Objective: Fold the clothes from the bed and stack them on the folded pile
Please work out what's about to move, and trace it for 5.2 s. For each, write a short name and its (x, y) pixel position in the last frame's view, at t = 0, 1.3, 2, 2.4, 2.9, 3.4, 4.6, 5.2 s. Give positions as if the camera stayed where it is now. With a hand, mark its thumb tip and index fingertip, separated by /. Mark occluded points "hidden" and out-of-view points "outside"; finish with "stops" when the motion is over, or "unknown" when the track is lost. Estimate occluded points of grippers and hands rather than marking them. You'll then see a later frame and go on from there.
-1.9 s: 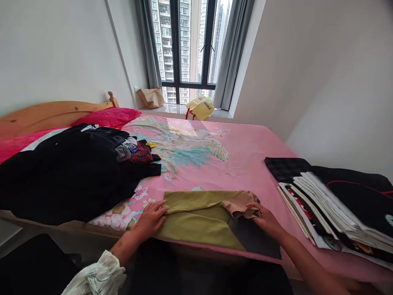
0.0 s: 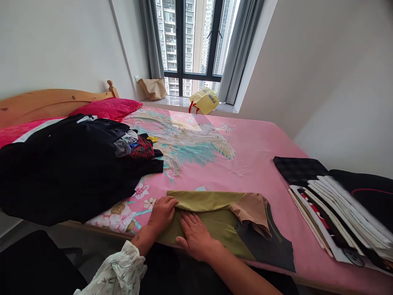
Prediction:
olive green T-shirt with tan and gray sleeves: (218, 227) (216, 221) (218, 219) (214, 218) (219, 215) (215, 215) (219, 211) (218, 209)
left hand: (172, 207)/(179, 204) (179, 208)/(179, 196) (219, 206)/(220, 194) (228, 212)/(229, 196) (254, 204)/(260, 202) (250, 222)/(261, 216) (246, 200)/(250, 196) (246, 208)/(249, 194)
right hand: (177, 237)/(179, 216) (220, 206)/(222, 206) unknown

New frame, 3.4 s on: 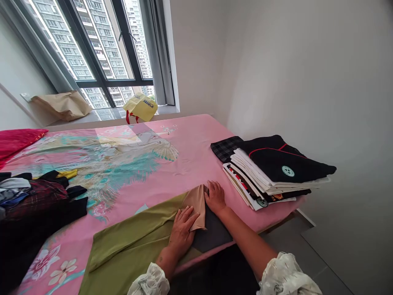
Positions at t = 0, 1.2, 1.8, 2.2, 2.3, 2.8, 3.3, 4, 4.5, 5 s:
olive green T-shirt with tan and gray sleeves: (157, 239) (158, 234) (158, 232) (159, 236) (159, 240) (156, 247) (155, 248) (156, 246) (155, 246) (155, 241)
left hand: (192, 226)/(199, 214) (182, 207)/(186, 200) (189, 212)/(188, 196) (184, 206)/(184, 198) (176, 211)/(178, 205) (192, 241)/(193, 225) (180, 218)/(183, 213) (174, 227)/(181, 219) (201, 233)/(198, 212) (188, 210)/(190, 206)
right hand: (206, 192)/(207, 182) (205, 188)/(202, 186) (208, 179)/(208, 178) (223, 202)/(223, 202) (230, 217)/(230, 216) (210, 224)/(208, 222) (206, 206)/(204, 205) (210, 210)/(205, 206) (209, 216)/(202, 213) (207, 196)/(198, 187)

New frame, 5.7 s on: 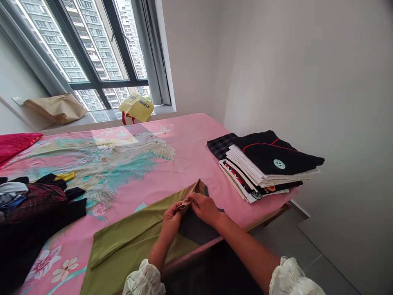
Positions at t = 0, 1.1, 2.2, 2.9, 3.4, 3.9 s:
left hand: (186, 208)/(186, 202) (190, 220)/(186, 202) unknown

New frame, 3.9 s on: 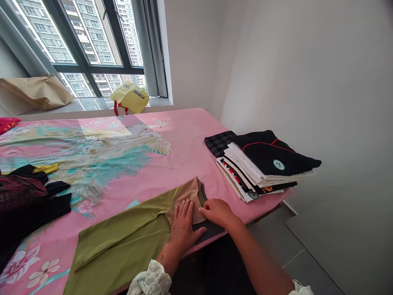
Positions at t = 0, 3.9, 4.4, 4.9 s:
left hand: (202, 227)/(194, 202) (192, 218)/(194, 202) (171, 229)/(185, 221) (186, 210)/(185, 197)

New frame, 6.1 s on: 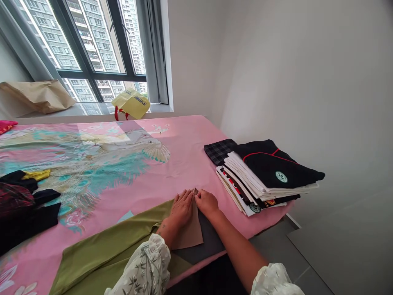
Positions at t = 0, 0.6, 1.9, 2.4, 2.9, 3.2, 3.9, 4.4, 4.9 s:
olive green T-shirt with tan and gray sleeves: (142, 250) (142, 247) (149, 259) (152, 254) (178, 233) (178, 229) (182, 230) (182, 230) (180, 235)
left hand: (191, 202)/(193, 193) (193, 203)/(193, 192) outside (63, 290)/outside (184, 219)/(174, 202) (197, 218)/(186, 202) (181, 214)/(188, 208) (207, 218)/(200, 200) (168, 225)/(177, 214)
right hand: (198, 195)/(199, 197) (198, 194)/(198, 197) (183, 230)/(185, 214) (231, 275)/(227, 262) (222, 287)/(215, 281) (221, 281)/(213, 279) (219, 282)/(212, 281) (217, 283)/(212, 281) (194, 216)/(186, 212)

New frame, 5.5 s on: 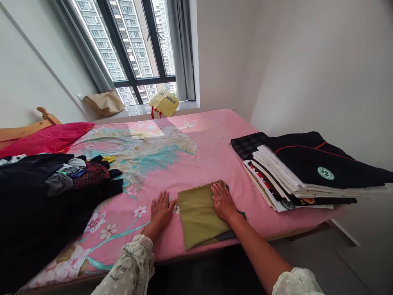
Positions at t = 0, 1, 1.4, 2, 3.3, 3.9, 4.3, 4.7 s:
olive green T-shirt with tan and gray sleeves: (207, 216) (207, 215) (208, 214) (204, 216) (188, 214) (188, 214) (189, 217) (188, 217)
left hand: (175, 201)/(170, 193) (185, 227)/(179, 221) (192, 237)/(188, 238) (190, 238)/(188, 238) (157, 254)/(168, 244) (174, 239)/(169, 221) (162, 221)/(166, 222) (164, 214)/(161, 221)
right hand: (214, 197)/(211, 187) (215, 197)/(212, 188) (214, 194)/(207, 184) (191, 199)/(187, 197) (227, 229)/(215, 228) (214, 229)/(213, 213) (219, 209)/(216, 209) (211, 204)/(214, 208)

